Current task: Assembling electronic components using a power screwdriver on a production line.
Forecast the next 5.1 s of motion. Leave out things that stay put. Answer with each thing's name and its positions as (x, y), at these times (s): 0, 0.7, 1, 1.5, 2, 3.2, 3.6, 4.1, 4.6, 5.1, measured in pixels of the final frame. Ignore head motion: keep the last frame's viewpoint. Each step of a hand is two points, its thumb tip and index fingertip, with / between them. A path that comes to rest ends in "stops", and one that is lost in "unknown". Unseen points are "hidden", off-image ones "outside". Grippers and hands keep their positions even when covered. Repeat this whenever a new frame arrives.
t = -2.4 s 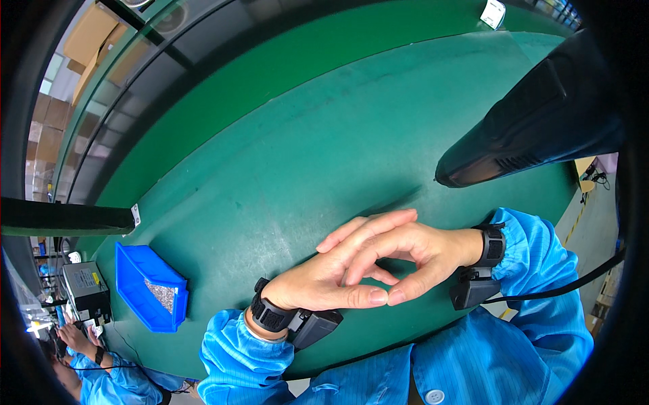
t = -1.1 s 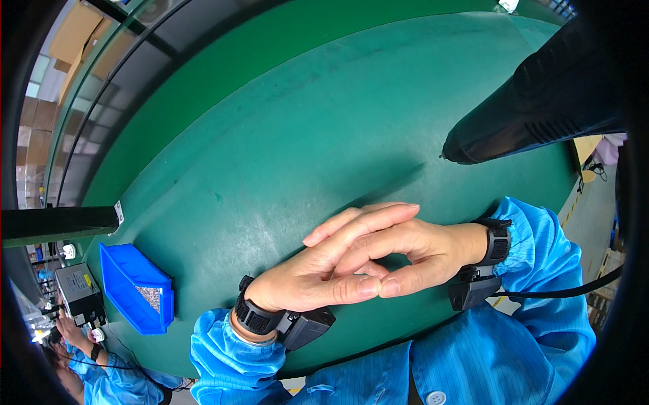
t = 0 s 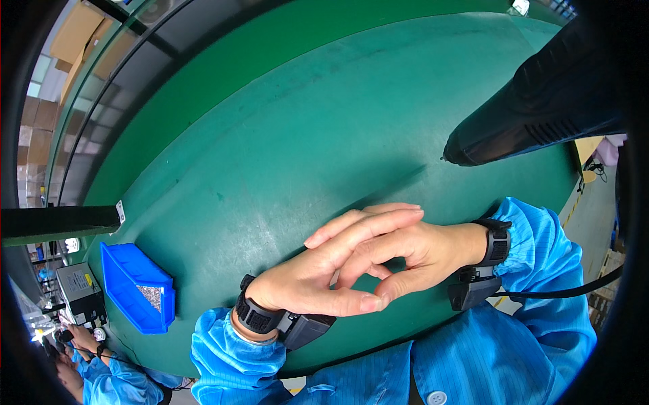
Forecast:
left hand: (383, 303)/(413, 208) (377, 319)/(413, 216) (371, 304)/(411, 215) (358, 311)/(399, 221) (365, 285)/(411, 208) (383, 278)/(425, 192) (397, 277)/(425, 190) (408, 266)/(427, 190) stops
right hand: (382, 308)/(348, 291) (376, 310)/(344, 289) (374, 301)/(350, 296) (358, 291)/(341, 296) (371, 280)/(347, 281) (388, 277)/(366, 263) (393, 282)/(368, 268) (413, 262)/(376, 260) (405, 283)/(368, 264) (406, 284)/(370, 265)

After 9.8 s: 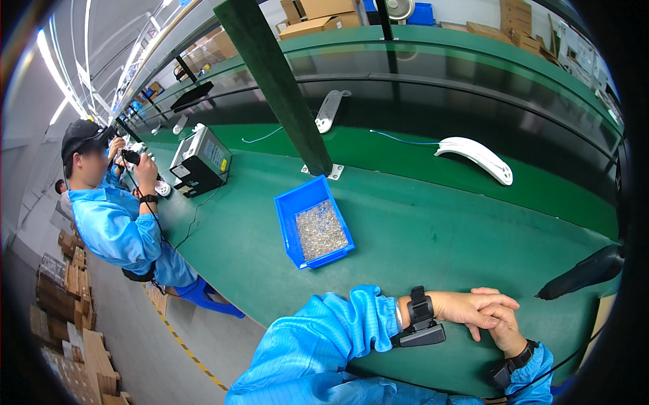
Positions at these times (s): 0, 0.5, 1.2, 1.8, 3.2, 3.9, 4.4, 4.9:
white curved plastic housing with wires: (328, 111) (328, 111) (328, 111) (328, 111) (328, 111) (445, 120) (503, 256) (447, 309)
left hand: (499, 325)/(517, 301) (497, 324)/(517, 301) (496, 324)/(516, 300) (497, 308)/(515, 288) (405, 163)/(411, 142) (439, 137)/(440, 134) (495, 240)/(507, 233) (431, 283)/(447, 257)
right hand: (503, 324)/(477, 321) (502, 323)/(478, 321) (498, 320)/(480, 321) (504, 305)/(481, 300) (548, 292)/(559, 254) (558, 300)/(575, 260) (564, 300)/(579, 249) (533, 299)/(553, 258)

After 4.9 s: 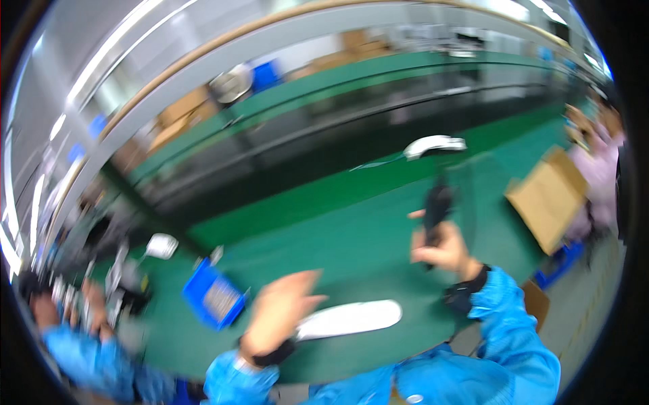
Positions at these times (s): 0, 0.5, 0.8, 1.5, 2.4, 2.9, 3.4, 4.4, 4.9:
black electric screwdriver: (437, 215) (388, 230) (389, 232) (373, 271) (388, 253) (396, 287) (387, 280) (393, 279) (386, 265)
left hand: (316, 299)/(314, 275) (214, 281)/(201, 280) (219, 251)/(205, 248) (228, 228)/(213, 226) (222, 288)/(221, 287) (362, 325)/(362, 321) (363, 325)/(359, 322) (231, 289)/(224, 280) (202, 310)/(202, 310)
right hand: (414, 257)/(412, 217) (381, 257)/(375, 216) (378, 259)/(372, 221) (354, 298)/(353, 255) (383, 257)/(386, 217) (425, 309)/(381, 262) (417, 302)/(374, 263) (428, 300)/(384, 259) (408, 295)/(366, 254)

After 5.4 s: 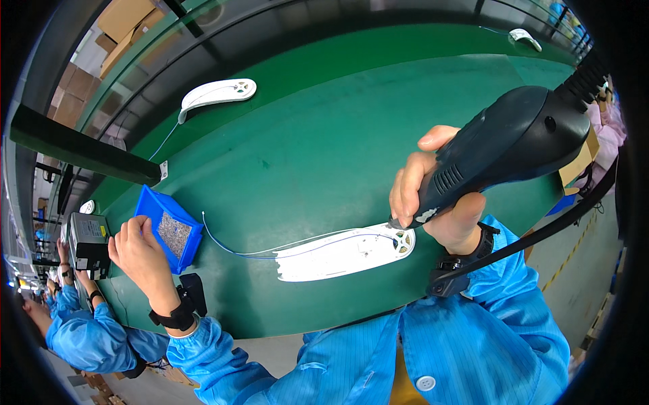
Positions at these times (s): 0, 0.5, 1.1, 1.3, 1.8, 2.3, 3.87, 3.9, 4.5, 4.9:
black electric screwdriver: (497, 152) (501, 163) (507, 169) (505, 168) (469, 174) (447, 242) (436, 288) (439, 283) (470, 265) (494, 257)
white curved plastic housing with wires: (345, 253) (345, 253) (355, 257) (354, 253) (322, 260) (291, 274) (302, 275) (303, 275) (306, 277) (316, 276)
left hand: (144, 222)/(144, 223) (126, 242)/(125, 240) (348, 250)/(344, 244) (352, 247)/(344, 244) (329, 250)/(327, 244) (341, 262)/(337, 259) (322, 253)/(316, 250) (322, 254)/(316, 251) (351, 276)/(344, 270) (343, 288)/(325, 223)
right hand: (490, 206)/(414, 136) (486, 227)/(413, 149) (487, 228)/(418, 150) (480, 232)/(420, 155) (446, 240)/(383, 156) (476, 311)/(377, 205) (395, 340)/(351, 255) (395, 340)/(349, 255) (467, 329)/(397, 234) (486, 316)/(424, 224)

